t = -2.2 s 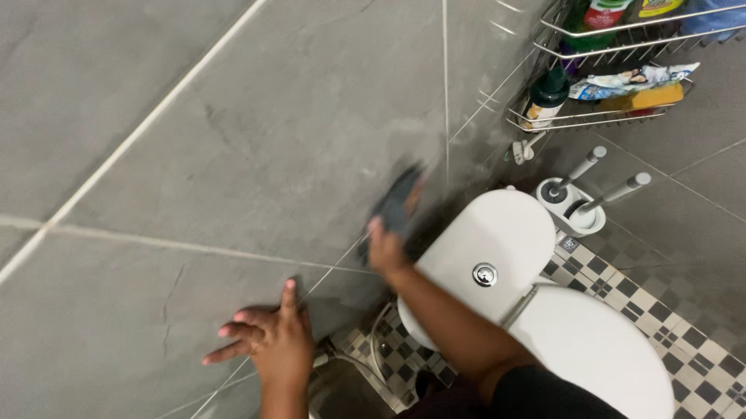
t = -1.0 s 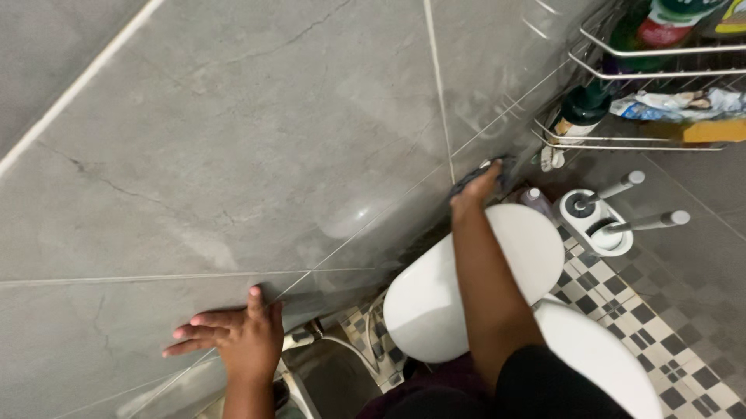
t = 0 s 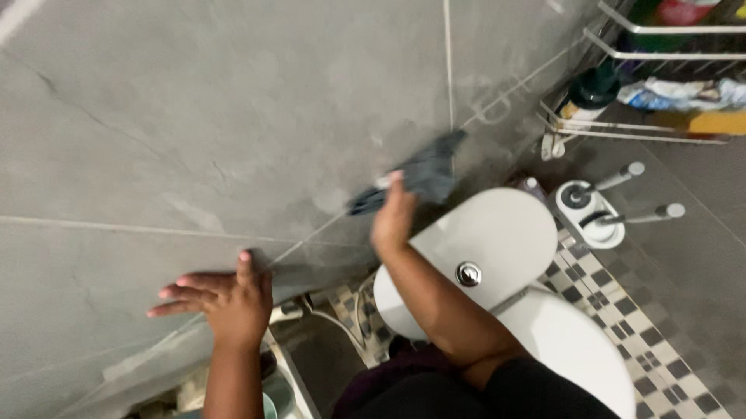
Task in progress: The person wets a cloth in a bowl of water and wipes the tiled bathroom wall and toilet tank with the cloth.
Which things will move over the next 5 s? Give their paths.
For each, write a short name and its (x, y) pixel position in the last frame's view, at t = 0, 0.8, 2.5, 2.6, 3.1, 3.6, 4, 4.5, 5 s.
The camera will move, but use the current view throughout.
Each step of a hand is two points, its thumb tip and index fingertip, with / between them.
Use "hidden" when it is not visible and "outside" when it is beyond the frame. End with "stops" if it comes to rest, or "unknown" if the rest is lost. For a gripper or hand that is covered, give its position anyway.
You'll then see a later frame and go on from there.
dark gray cloth: (417, 177) (412, 181) (374, 201) (329, 232) (392, 235) (373, 248) (334, 242) (387, 241) (370, 215)
left hand: (272, 269)/(243, 260) (277, 270)/(248, 258) (267, 269)/(261, 259) (270, 270)/(264, 256) (188, 320)/(195, 310) (178, 324)/(198, 313) (174, 325)/(203, 307) (164, 323)/(198, 302) (166, 324)/(196, 303)
right hand: (392, 186)/(391, 182) (380, 190)/(374, 206) (359, 205)/(372, 203) (322, 232)/(347, 219) (356, 231)/(370, 215) (345, 242)/(346, 249) (315, 258)/(326, 261) (391, 235)/(382, 233) (340, 225)/(352, 215)

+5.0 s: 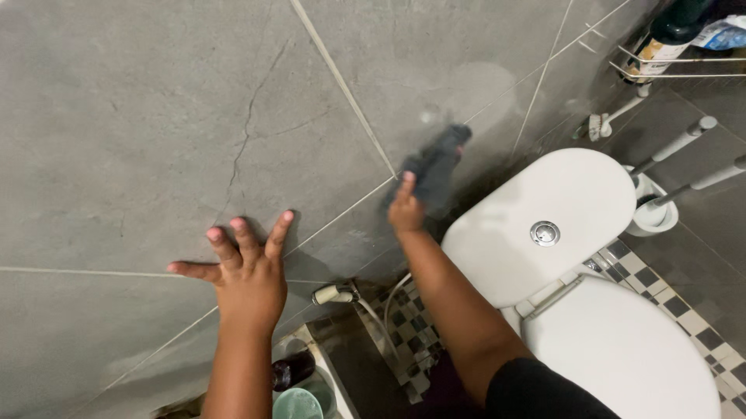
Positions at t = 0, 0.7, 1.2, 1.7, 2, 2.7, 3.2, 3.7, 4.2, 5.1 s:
dark gray cloth: (431, 169) (404, 139) (510, 115) (515, 98) (525, 88) (555, 92) (475, 157) (434, 189) (541, 111) (548, 106)
left hand: (246, 248)/(287, 217) (245, 240)/(288, 205) (245, 242)/(283, 211) (264, 239)/(282, 217) (255, 241)/(280, 215) (273, 242)/(290, 219) (309, 225)/(307, 201) (389, 165)/(401, 132) stops
right hand: (402, 177)/(409, 173) (392, 168)/(428, 128) (517, 108)/(548, 81) (513, 94)/(559, 67) (537, 74)/(581, 56) (563, 82)/(601, 65) (488, 138)/(514, 124) (449, 171)/(476, 158) (478, 137)/(494, 130) (585, 84)/(579, 83)

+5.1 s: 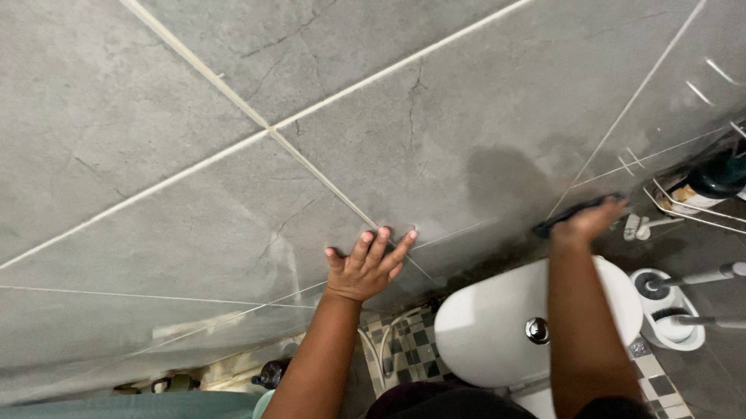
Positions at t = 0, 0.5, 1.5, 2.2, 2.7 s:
dark gray cloth: (577, 212) (502, 231) (611, 178) (455, 241) (605, 191)
right hand: (616, 206)/(615, 198) (505, 233)/(531, 210) (612, 173)/(667, 155) (434, 254)/(456, 236) (600, 185)/(623, 182)

